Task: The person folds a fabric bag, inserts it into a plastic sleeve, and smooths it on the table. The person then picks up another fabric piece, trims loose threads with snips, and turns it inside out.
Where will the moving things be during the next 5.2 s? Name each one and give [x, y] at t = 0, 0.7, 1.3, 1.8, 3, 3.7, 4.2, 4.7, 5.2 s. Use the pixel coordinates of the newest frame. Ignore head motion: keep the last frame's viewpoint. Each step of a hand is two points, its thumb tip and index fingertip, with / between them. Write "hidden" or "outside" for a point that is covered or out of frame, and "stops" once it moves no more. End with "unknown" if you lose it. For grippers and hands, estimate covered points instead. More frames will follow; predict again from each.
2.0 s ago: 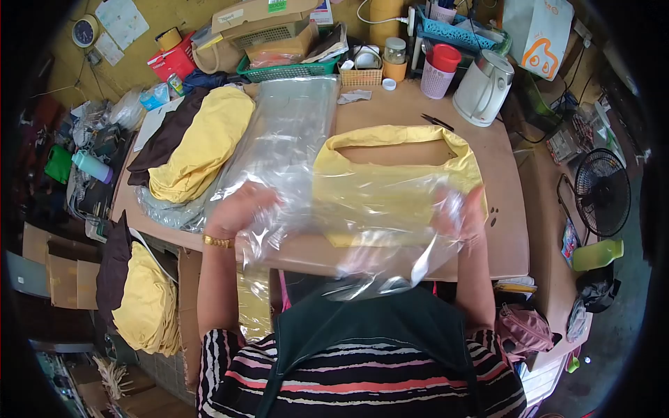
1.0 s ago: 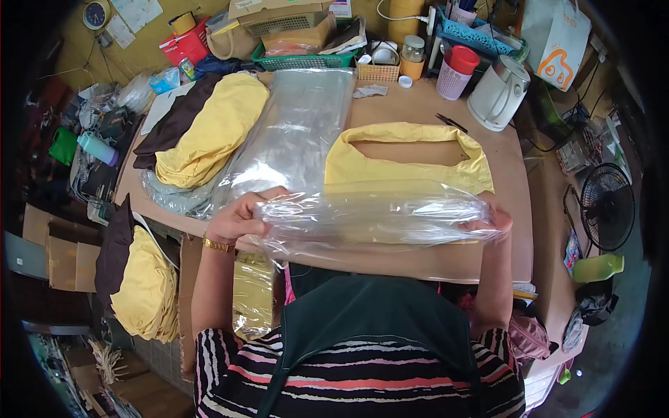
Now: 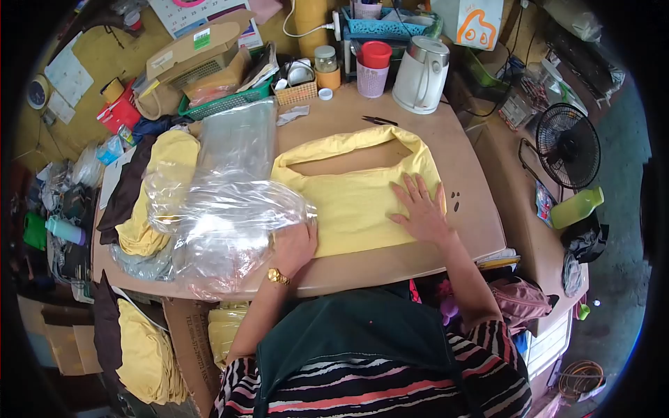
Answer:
clear plastic sleeve: [235, 207] [263, 176] [246, 218] [255, 199] [287, 165] [326, 225] [350, 192] [374, 210] [393, 195]
yellow fabric shoulder bag: [361, 207] [369, 210] [335, 219] [400, 186] [284, 141] [327, 235] [328, 190] [357, 212] [393, 179]
left hand: [317, 224]/[303, 235] [357, 225]/[328, 211] [221, 300]/[223, 297] [207, 218]/[210, 209] [355, 267]/[371, 227] [384, 172]/[366, 151] [467, 222]/[458, 229] [311, 264]/[280, 223] [368, 282]/[367, 253]
right hand: [388, 215]/[392, 184] [431, 231]/[421, 220] [336, 198]/[317, 186] [444, 192]/[436, 175] [352, 143]/[324, 134] [302, 225]/[294, 186] [311, 218]/[309, 170] [347, 228]/[349, 185] [352, 203]/[349, 173]

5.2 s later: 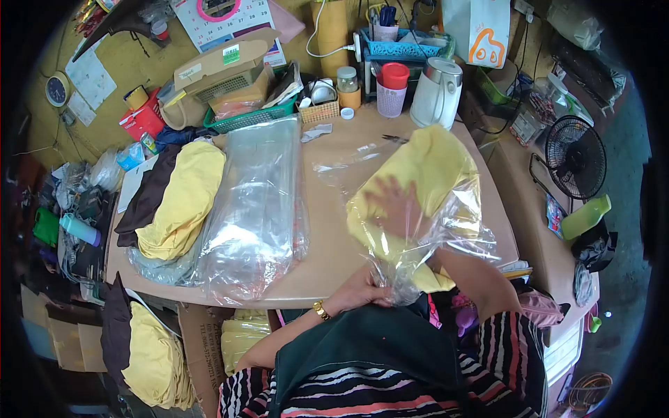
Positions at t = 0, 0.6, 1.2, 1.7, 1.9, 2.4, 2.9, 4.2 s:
clear plastic sleeve: [413, 209] [412, 207] [407, 235] [398, 223] [390, 224] [355, 226] [333, 205] [343, 229]
yellow fabric shoulder bag: [413, 193] [405, 191] [382, 229] [367, 227] [357, 226] [321, 230] [267, 223] [285, 236]
left hand: [389, 291]/[388, 264] [371, 235]/[371, 253] [344, 270]/[344, 267] [343, 283]/[338, 289] [318, 248]/[327, 251] [278, 257]/[290, 258] [240, 271]/[246, 276] [270, 184]/[250, 162]
right hand: [373, 217]/[371, 188] [345, 207]/[346, 179] [371, 239]/[369, 210] [352, 205]/[349, 169] [349, 201]/[349, 166] [434, 269]/[418, 239] [454, 213]/[452, 213] [416, 195]/[416, 183]

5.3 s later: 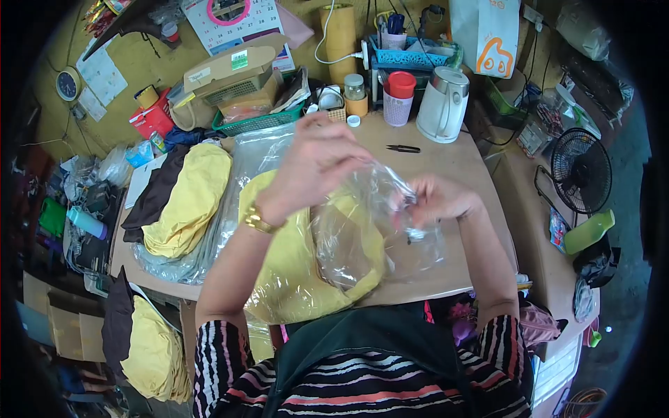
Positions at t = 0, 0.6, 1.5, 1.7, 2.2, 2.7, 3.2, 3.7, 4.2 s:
clear plastic sleeve: [340, 235] [329, 216] [315, 222] [313, 223] [321, 222] [313, 228] [322, 233] [320, 239] [318, 242]
yellow fabric shoulder bag: [282, 251] [277, 248] [275, 251] [272, 252] [278, 249] [271, 252] [272, 257] [271, 256] [272, 239]
left hand: [359, 165]/[366, 153] [219, 147]/[210, 145] [203, 143]/[193, 157] [191, 140]/[180, 157] [212, 164]/[190, 169] [169, 165]/[160, 180] [111, 160]/[143, 170] [183, 168]/[194, 147] [345, 226]/[363, 186]
right hand: [402, 212]/[395, 208] [475, 165]/[471, 163] [437, 168]/[437, 174] [483, 166]/[477, 172] [437, 162]/[438, 157] [440, 186]/[444, 183] [445, 168]/[448, 173] [464, 168]/[460, 169] [385, 176]/[388, 177]

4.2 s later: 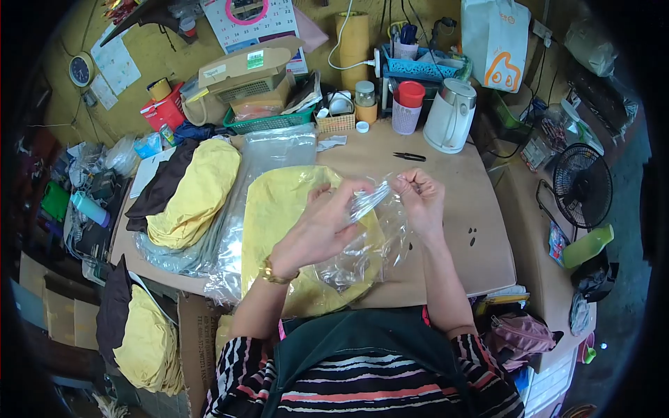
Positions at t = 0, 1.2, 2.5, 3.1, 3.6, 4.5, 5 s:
clear plastic sleeve: [324, 238] [318, 241] [314, 240] [315, 239] [314, 240] [318, 242] [357, 128]
yellow fabric shoulder bag: [277, 230] [277, 230] [277, 230] [277, 230] [277, 230] [277, 230] [384, 164]
left hand: [351, 224]/[371, 187] [352, 221]/[363, 215] [373, 230]/[373, 218] [371, 236]/[372, 225] [368, 239]/[366, 228] [377, 229]/[368, 221] [224, 50]/[244, 32]
right hand: [392, 180]/[394, 181] [377, 183]/[354, 177] [391, 209]/[382, 205] [386, 215]/[387, 214] [386, 225]/[380, 223] [402, 208]/[399, 210] [440, 207]/[410, 200]

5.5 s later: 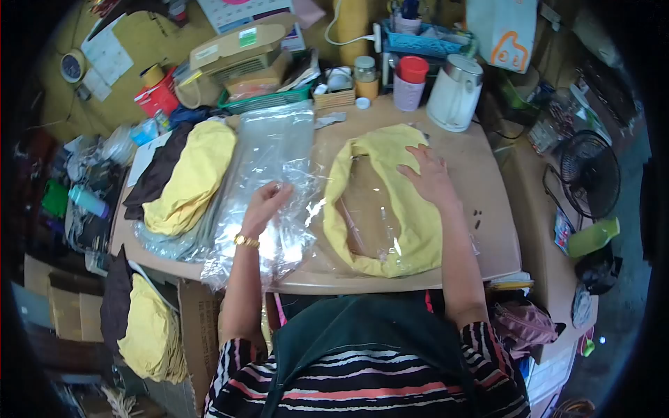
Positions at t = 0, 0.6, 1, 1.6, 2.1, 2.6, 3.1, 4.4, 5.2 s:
clear plastic sleeve: [361, 204] [351, 204] [360, 202] [365, 200] [364, 201] [370, 203] [372, 204] [341, 217] [214, 321]
yellow fabric shoulder bag: [413, 201] [415, 194] [414, 191] [412, 197] [400, 203] [401, 204] [404, 204] [388, 198] [221, 300]
left hand: [287, 186]/[287, 195] [277, 223]/[274, 233] [282, 220]/[292, 216] [338, 197]/[328, 172] [310, 199]/[291, 176] [309, 198]/[291, 176] [418, 277]/[419, 227] [271, 214]/[235, 191] [229, 363]/[231, 362]
right hand: [402, 170]/[412, 149] [393, 174]/[401, 153] [394, 174]/[401, 153] [374, 148]/[378, 136] [386, 142]/[387, 135] [432, 226]/[441, 203] [443, 237]/[442, 238] [430, 208]/[442, 185] [203, 298]/[200, 296]

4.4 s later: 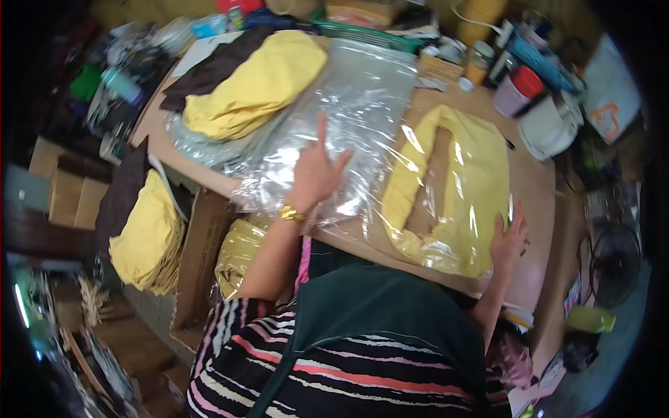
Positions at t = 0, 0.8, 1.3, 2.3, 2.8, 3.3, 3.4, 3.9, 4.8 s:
clear plastic sleeve: [418, 188] [230, 248] [228, 273] [270, 266] stops
yellow fabric shoulder bag: [476, 193] [245, 226] [240, 259] [271, 265] stops
yellow bag with brown lining out: [246, 75] [246, 75] [246, 75] [280, 76] [405, 184] [416, 194] [413, 192] [464, 127] [418, 193]
black thread snips: [509, 143] [509, 143] [509, 143] [512, 138] [446, 217] [518, 156] [502, 153] [583, 212] [507, 207]
left hand: [352, 155]/[318, 114] [225, 292]/[226, 291] [229, 305]/[216, 309] [327, 101]/[327, 96] outside [358, 101]/[341, 65] [361, 116]/[340, 90] [341, 165]/[347, 155] [405, 235]/[421, 200]
right hand: [499, 219]/[517, 204] [233, 223]/[229, 219] [244, 286]/[236, 273] [514, 132]/[507, 133] [451, 220]/[443, 196] [505, 159]/[509, 158] [498, 152]/[505, 155] [571, 203]/[569, 200] [500, 201]/[505, 196]

